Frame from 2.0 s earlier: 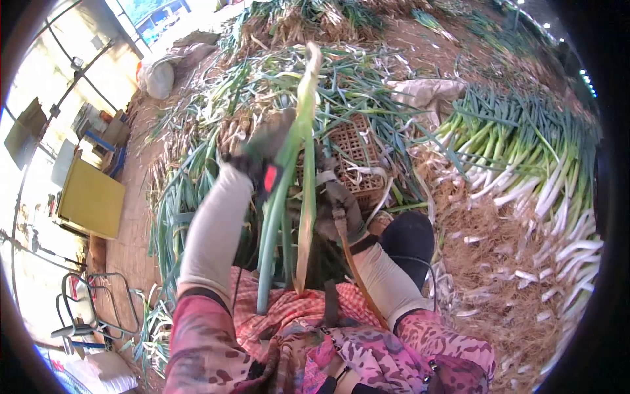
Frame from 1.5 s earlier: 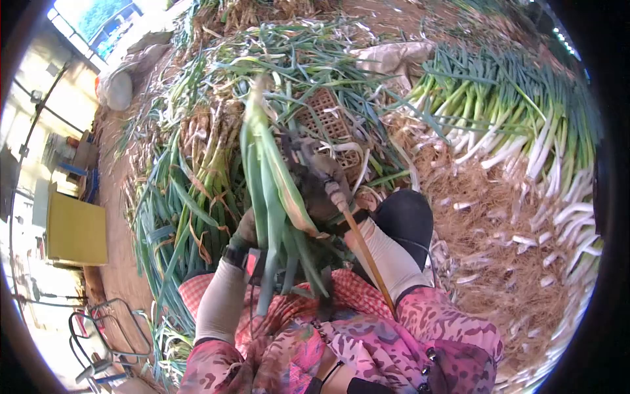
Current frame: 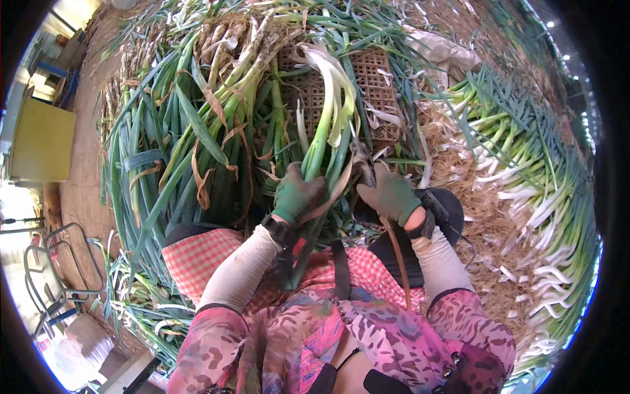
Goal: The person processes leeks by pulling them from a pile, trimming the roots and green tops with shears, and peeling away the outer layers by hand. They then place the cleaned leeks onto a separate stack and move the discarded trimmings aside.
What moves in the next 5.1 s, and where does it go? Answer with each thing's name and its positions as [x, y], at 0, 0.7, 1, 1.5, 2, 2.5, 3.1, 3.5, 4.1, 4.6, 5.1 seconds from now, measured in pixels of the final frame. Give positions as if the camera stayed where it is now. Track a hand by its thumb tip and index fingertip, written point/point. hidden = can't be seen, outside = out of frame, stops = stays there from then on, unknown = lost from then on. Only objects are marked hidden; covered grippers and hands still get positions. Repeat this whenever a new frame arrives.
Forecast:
air nozzle tool with orange hose: [363, 163] [342, 95] [358, 81] [344, 185] [318, 122] [323, 141] [365, 101] [351, 97] [340, 125] [333, 132] [343, 123]
thick leek with a dry leaf: [316, 153] [345, 138] [356, 122] [381, 118] stops
slender leek: [279, 123] [279, 123] [281, 121] [306, 137] [307, 141] [309, 145] [352, 117] [345, 117] stops
long leek with a withered leaf: hidden hidden hidden hidden hidden hidden hidden [235, 91] [261, 90] [249, 89] [232, 70]
left hand: [320, 180]/[302, 171] [328, 171]/[309, 153] [301, 146]/[278, 139] [324, 180]/[318, 166] [325, 191]/[305, 157] [334, 190]/[326, 165] [332, 171]/[327, 149] [208, 128]/[190, 111] [248, 121]/[237, 108] [238, 118]/[229, 104] [230, 104]/[222, 65]
right hand: [361, 184]/[375, 173] [340, 116]/[349, 106] [355, 101]/[367, 90] [354, 213]/[361, 197] [323, 139]/[333, 130] [333, 156]/[343, 146] [349, 111]/[348, 113] [340, 106]/[354, 106] [333, 140]/[340, 141] [329, 150]/[336, 154] [338, 142]/[341, 148]

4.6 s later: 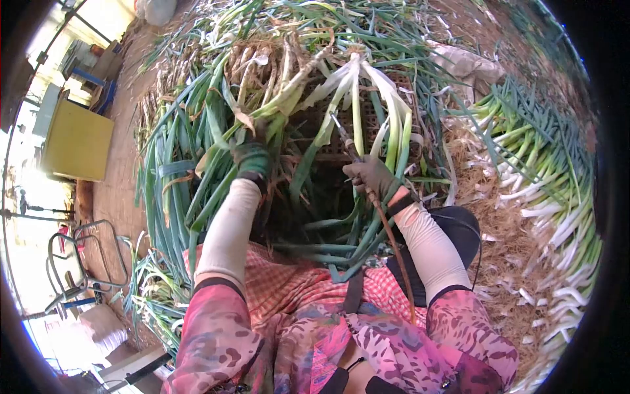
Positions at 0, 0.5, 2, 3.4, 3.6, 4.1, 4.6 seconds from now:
air nozzle tool with orange hose: [350, 150] [358, 141] [332, 115] [355, 131] [377, 104] [322, 186] [317, 191]
long leek with a withered leaf: [276, 108] [253, 94] [310, 160] [352, 175] [369, 153] [360, 148] [360, 148]
leek with long green leaves: hidden hidden [273, 116] [273, 116] [273, 116] [302, 137] [293, 133]
left hand: [264, 136]/[257, 122] [249, 124]/[242, 90] [301, 182]/[309, 180] [341, 212]/[343, 202] [288, 160]/[278, 143] [276, 161]/[269, 156] [267, 146]/[263, 154]
right hand: [346, 167]/[353, 171] [352, 159]/[356, 165] [326, 128]/[340, 129] [354, 150]/[366, 143] [374, 124]/[386, 118] [321, 209]/[334, 202] [320, 212]/[333, 204]

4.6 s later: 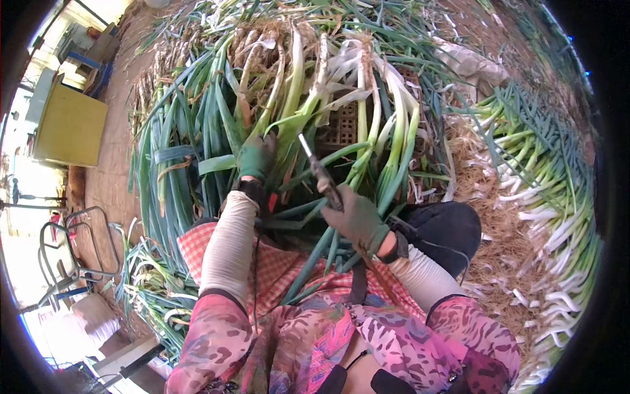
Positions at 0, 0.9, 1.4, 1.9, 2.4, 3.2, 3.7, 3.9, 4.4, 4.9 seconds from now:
air nozzle tool with orange hose: [325, 182] [361, 138] [364, 111] [353, 90] [353, 113] [351, 159] [337, 179] [350, 159] [360, 128] [353, 91]
leek with long green leaves: [300, 120] [341, 92] [353, 147] [347, 147] [351, 151] [352, 142] [352, 142] [352, 142] [352, 142] hidden
thick pale leek: [291, 100] [291, 100] [291, 100] [291, 100] [291, 100] [292, 113] [302, 117] [308, 120] [329, 126] [344, 140]
left hand: [272, 133]/[266, 141] [332, 111]/[330, 116] [341, 174]/[342, 176] [337, 182]/[340, 183] [334, 178]/[327, 174] [290, 156]/[277, 148] [291, 157]/[278, 150] [293, 159]/[284, 148] [325, 163]/[311, 147] [333, 184]/[323, 172]
right hand: [328, 204]/[341, 196] [356, 155]/[369, 152] [365, 122]/[375, 122] [352, 104]/[362, 106] [363, 129]/[370, 129] [356, 185]/[368, 179] [342, 199]/[355, 190] [351, 184]/[365, 178] [359, 150]/[371, 149] [355, 106]/[367, 104]

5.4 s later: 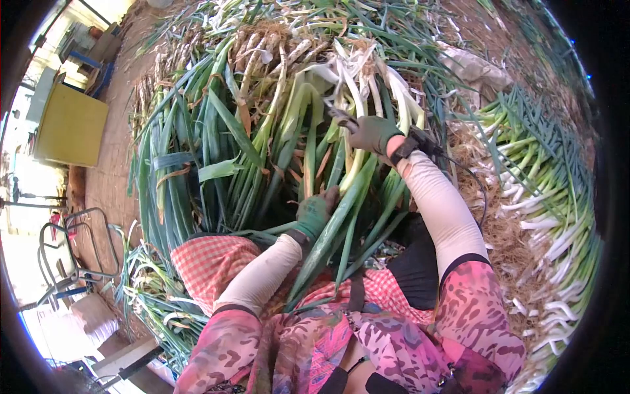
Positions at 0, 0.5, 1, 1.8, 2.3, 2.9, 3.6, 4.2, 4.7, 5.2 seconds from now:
air nozzle tool with orange hose: [348, 122] [374, 144] [339, 196] [332, 191] [335, 118] [342, 112] [340, 102] [364, 129] [353, 141] [365, 144]
thin yellowish leek: [266, 126] [300, 123] [305, 129] [309, 122] [314, 125] [318, 143] [328, 152] [334, 152] [336, 178] [336, 178]
left hand: [331, 201]/[331, 188] [294, 159]/[280, 150] [303, 150]/[297, 148] [297, 146]/[295, 148] [306, 152]/[296, 147] [315, 174]/[308, 169] [317, 185]/[308, 175] [317, 191]/[311, 182] [296, 166]/[289, 160] [298, 148]/[285, 148]
right hand: [358, 133]/[364, 131] [374, 164]/[385, 167] [340, 228]/[353, 219] [335, 215]/[348, 206] [334, 139]/[348, 135] [344, 130]/[356, 124] [339, 116]/[352, 115] [366, 147]/[378, 142] [358, 159]/[368, 157] [360, 167]/[369, 169]

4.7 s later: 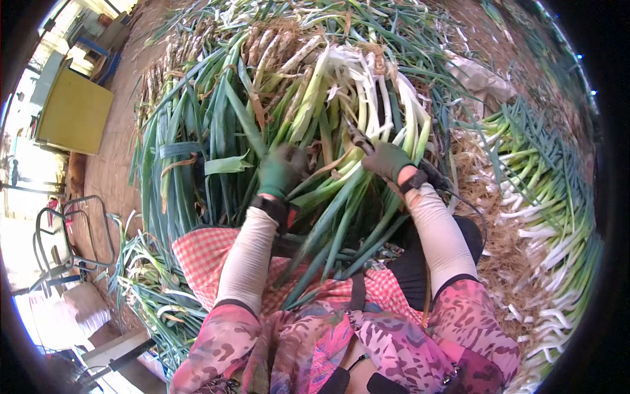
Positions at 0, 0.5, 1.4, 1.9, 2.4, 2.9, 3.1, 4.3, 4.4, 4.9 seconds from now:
air nozzle tool with orange hose: [361, 141] [373, 144] [347, 140] [365, 135] [360, 163] stops
straight light green leek: [304, 113] [315, 114] [322, 138] [320, 143] [339, 208] [214, 240] [104, 380] hidden outside outside
left hand: [304, 162]/[298, 156] [308, 144]/[295, 144] [312, 165]/[319, 168] [318, 166]/[318, 164] [298, 221]/[295, 207] [205, 243]/[192, 234] [113, 349]/[106, 346] outside outside outside
right hand: [366, 159]/[375, 158] [368, 167]/[376, 170] [348, 163]/[361, 156] [361, 147]/[375, 139] [390, 86]/[368, 88] [456, 52]/[428, 42] [448, 55]/[434, 42] [386, 137]/[383, 142] [388, 135]/[385, 141] [393, 144]/[391, 147]

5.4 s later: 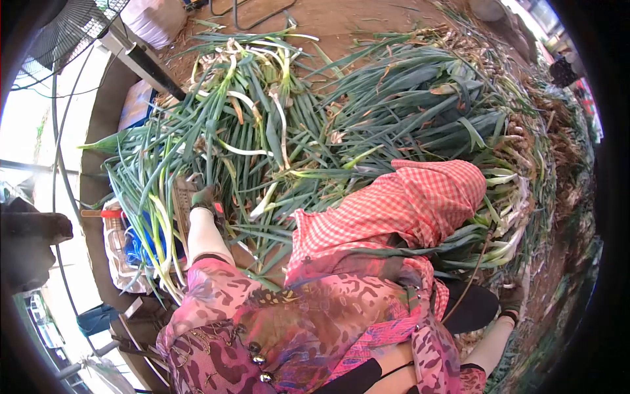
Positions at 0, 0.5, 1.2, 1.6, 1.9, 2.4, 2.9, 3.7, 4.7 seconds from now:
small leek with splayed leaves: hidden [385, 141] [413, 183] [372, 134] [187, 124] [150, 240] [149, 227] stops
broad-leaved leek: hidden hidden hidden hidden hidden hidden hidden [312, 93] [421, 185]
left hand: [213, 187]/[210, 191] [398, 161]/[400, 157] [377, 174]/[390, 138] [362, 150]/[366, 132] [180, 148]/[169, 139] [148, 258]/[143, 256] [257, 164]/[252, 163] [321, 116]/[319, 115] [389, 183]/[399, 161]
right hand: [520, 275]/[517, 271] [453, 175]/[466, 148] [548, 180]/[526, 182] [570, 174]/[553, 149] [536, 173]/[523, 160] [530, 205]/[522, 198] [529, 245]/[524, 237] [524, 224]/[527, 214] [549, 181]/[537, 162]

